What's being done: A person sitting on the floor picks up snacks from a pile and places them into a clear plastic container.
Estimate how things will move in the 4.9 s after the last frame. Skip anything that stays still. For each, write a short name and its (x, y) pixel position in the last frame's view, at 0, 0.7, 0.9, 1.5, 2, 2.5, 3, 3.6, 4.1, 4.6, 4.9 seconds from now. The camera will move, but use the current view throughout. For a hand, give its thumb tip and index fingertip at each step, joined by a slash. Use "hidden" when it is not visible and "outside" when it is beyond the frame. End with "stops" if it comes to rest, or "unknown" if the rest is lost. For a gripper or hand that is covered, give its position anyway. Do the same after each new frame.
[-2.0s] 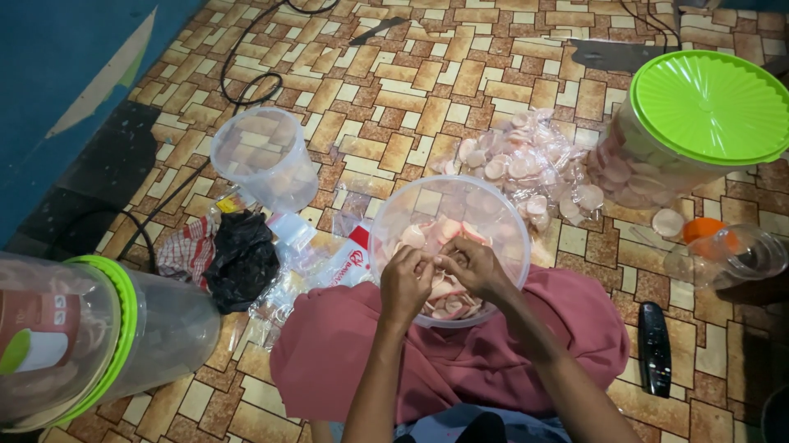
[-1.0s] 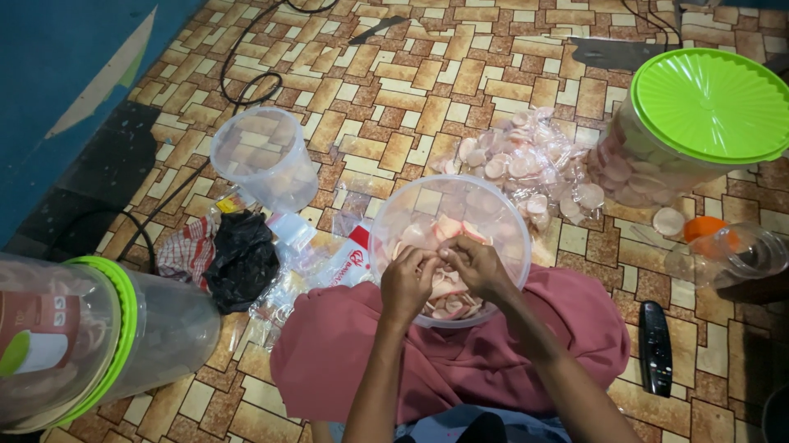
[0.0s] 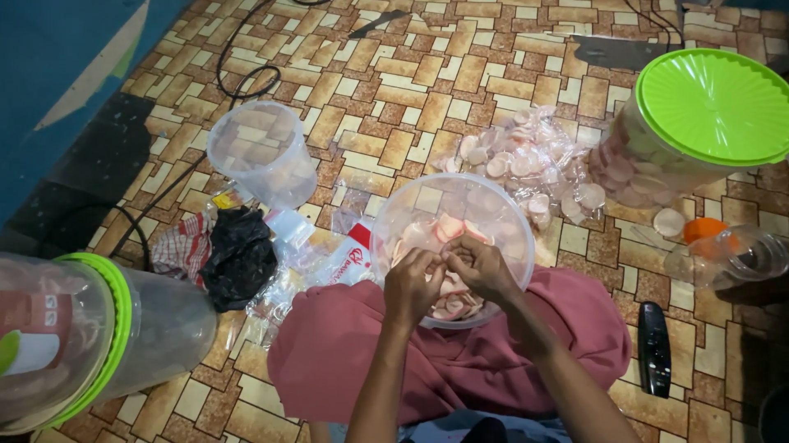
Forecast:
right hand: (450, 259)/(445, 251) (451, 263)/(443, 250) (445, 264)/(443, 248) (440, 269)/(443, 250) (445, 268)/(442, 247) (443, 266)/(441, 245) (443, 258)/(444, 244) (440, 265)/(441, 251) (444, 259)/(443, 249) (446, 265)/(441, 250) (435, 281)/(436, 253)

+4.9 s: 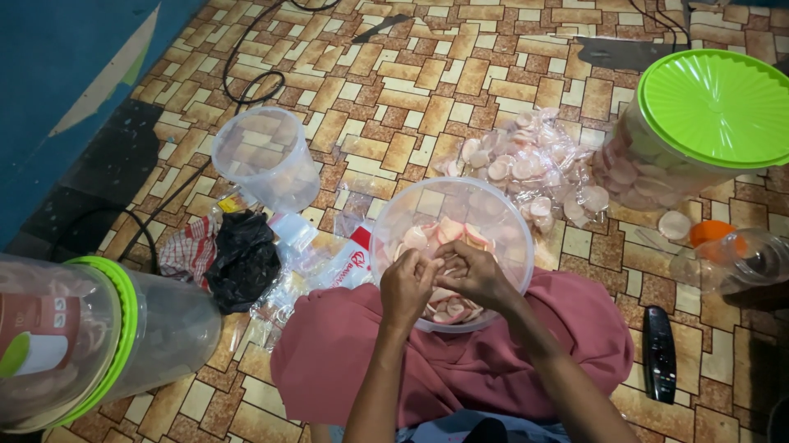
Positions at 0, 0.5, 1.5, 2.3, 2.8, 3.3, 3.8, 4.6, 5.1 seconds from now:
left hand: (441, 263)/(427, 272) (443, 265)/(426, 272) (433, 264)/(421, 275) (419, 252)/(411, 231) (408, 256)/(398, 228) (406, 253)/(396, 231) (407, 252)/(404, 238) stops
right hand: (436, 283)/(438, 255) (441, 281)/(436, 257) (449, 264)/(444, 258) (457, 251)/(453, 266) (458, 254)/(448, 254) (468, 264)/(463, 259) (454, 274)/(453, 267) (457, 268)/(459, 277) (463, 271)/(455, 272)

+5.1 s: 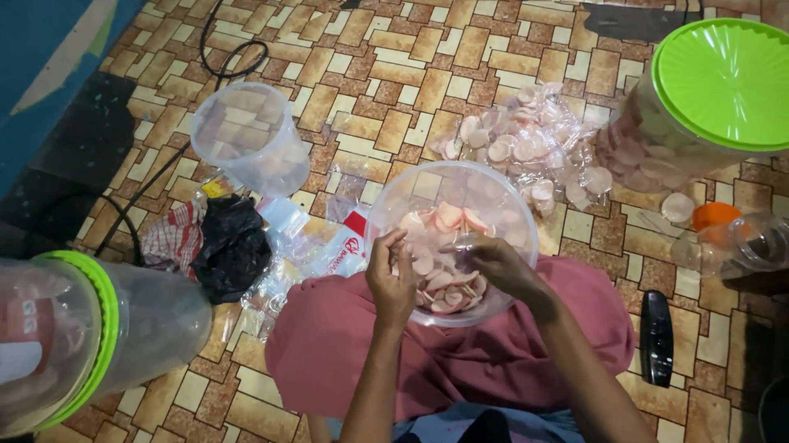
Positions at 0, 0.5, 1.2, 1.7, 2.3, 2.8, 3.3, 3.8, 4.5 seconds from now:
small clear plastic bag: (439, 250) (435, 249) (444, 253) (448, 251) (443, 237) (436, 228) (430, 227) stops
left hand: (403, 245)/(404, 231) (410, 244)/(408, 233) (437, 254)/(434, 253) (435, 253)/(433, 246) (424, 242)/(426, 240) (417, 235)/(418, 235) (413, 231)/(412, 231) stops
right hand: (462, 264)/(455, 266) (455, 258)/(451, 262) (455, 263)/(459, 275) (463, 262)/(457, 264) (484, 224)/(473, 211) (468, 213)/(469, 209) (469, 249)/(473, 246) (470, 261)/(471, 255) (453, 255)/(452, 246)

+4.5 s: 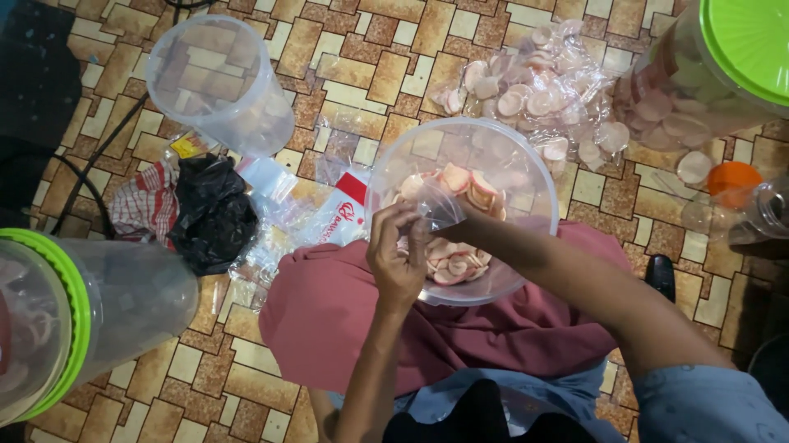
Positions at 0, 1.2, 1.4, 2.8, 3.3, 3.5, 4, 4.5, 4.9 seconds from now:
small clear plastic bag: (436, 207) (451, 220) (450, 220) (449, 245) (450, 245) (448, 244) (447, 243) (447, 247) (442, 241)
round pale pink cracker: hidden (478, 201) (477, 203) (452, 245) (451, 243) (450, 242) (448, 241) (448, 245) (444, 240)
left hand: (420, 217)/(419, 214) (431, 233)/(432, 228) (434, 234)/(436, 230) (452, 251)/(446, 226) (448, 254)/(445, 229) (448, 251)/(444, 228) (447, 251)/(443, 227) (447, 251)/(441, 228) (443, 250)/(434, 228)
right hand: (455, 226)/(452, 216) (500, 189)/(487, 179) (499, 192)/(485, 181) (470, 249)/(470, 232) unknown

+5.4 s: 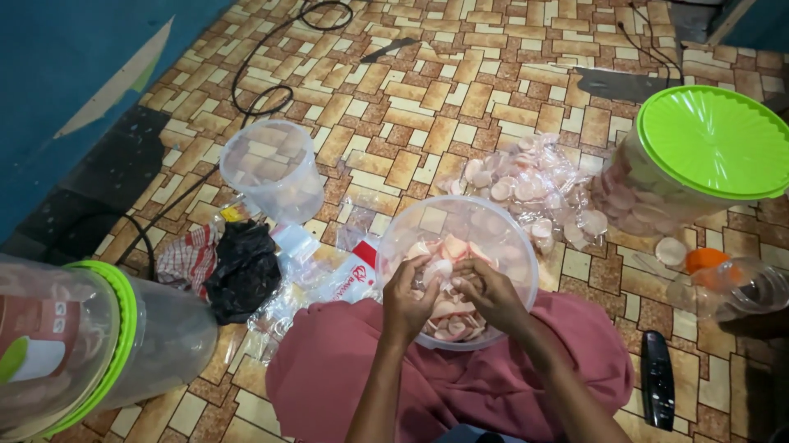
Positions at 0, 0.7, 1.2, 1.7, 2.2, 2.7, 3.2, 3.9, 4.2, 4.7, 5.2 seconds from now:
small clear plastic bag: (439, 273) (445, 277) (448, 278) (452, 288) (454, 291) (445, 283) (453, 291) (450, 290) (449, 290) (445, 285) (447, 281)
round pale pink cracker: (439, 271) (445, 274) (445, 275) (450, 286) (450, 294) (445, 283) (451, 298) (448, 298) (449, 299) (444, 292) (444, 283)
left hand: (439, 280)/(431, 259) (450, 288)/(441, 255) (446, 284)/(443, 265) (454, 299)/(454, 279) (454, 302)/(454, 290) (436, 272)/(435, 271) (448, 292)/(448, 287) (448, 292)/(446, 289) (447, 287)/(443, 288) (443, 288)/(441, 273) (460, 301)/(443, 251)
right hand: (459, 283)/(457, 269) (462, 284)/(457, 270) (464, 279)/(460, 271) (466, 277)/(460, 273) (466, 276)/(463, 273) (463, 283)/(457, 265) (462, 282)/(459, 274) (462, 285)/(456, 271) (460, 288)/(452, 276) (455, 291)/(455, 287) (461, 280)/(457, 280)

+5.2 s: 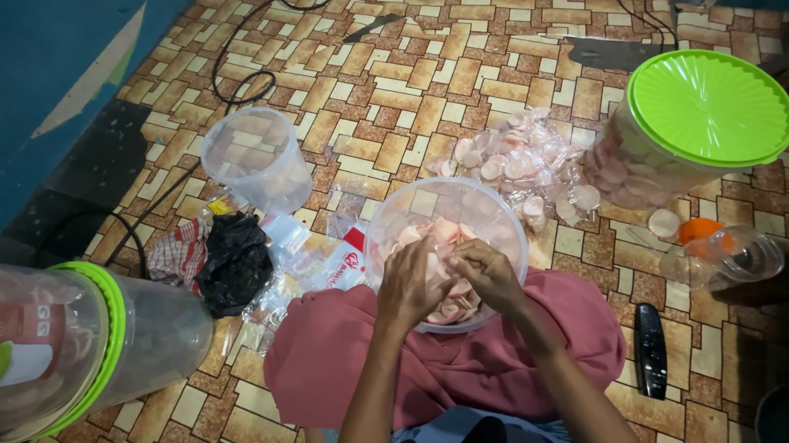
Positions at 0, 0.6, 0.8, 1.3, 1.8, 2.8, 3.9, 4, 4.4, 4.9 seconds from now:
left hand: (451, 284)/(431, 235) (436, 271)/(429, 238) (436, 275)/(430, 243) (436, 278)/(432, 245) (432, 287)/(432, 249) (433, 289)/(436, 250) (432, 289)/(437, 253) (432, 289)/(437, 253) (437, 287)/(438, 253) (449, 276)/(438, 244)
right hand: (451, 263)/(447, 263) (439, 281)/(437, 260) (440, 281)/(441, 269) (442, 279)/(444, 275) (434, 288)/(436, 276) (434, 289)/(437, 277) (436, 288)/(435, 278) (436, 288)/(436, 279) (439, 277)/(437, 279) (451, 261)/(443, 264)

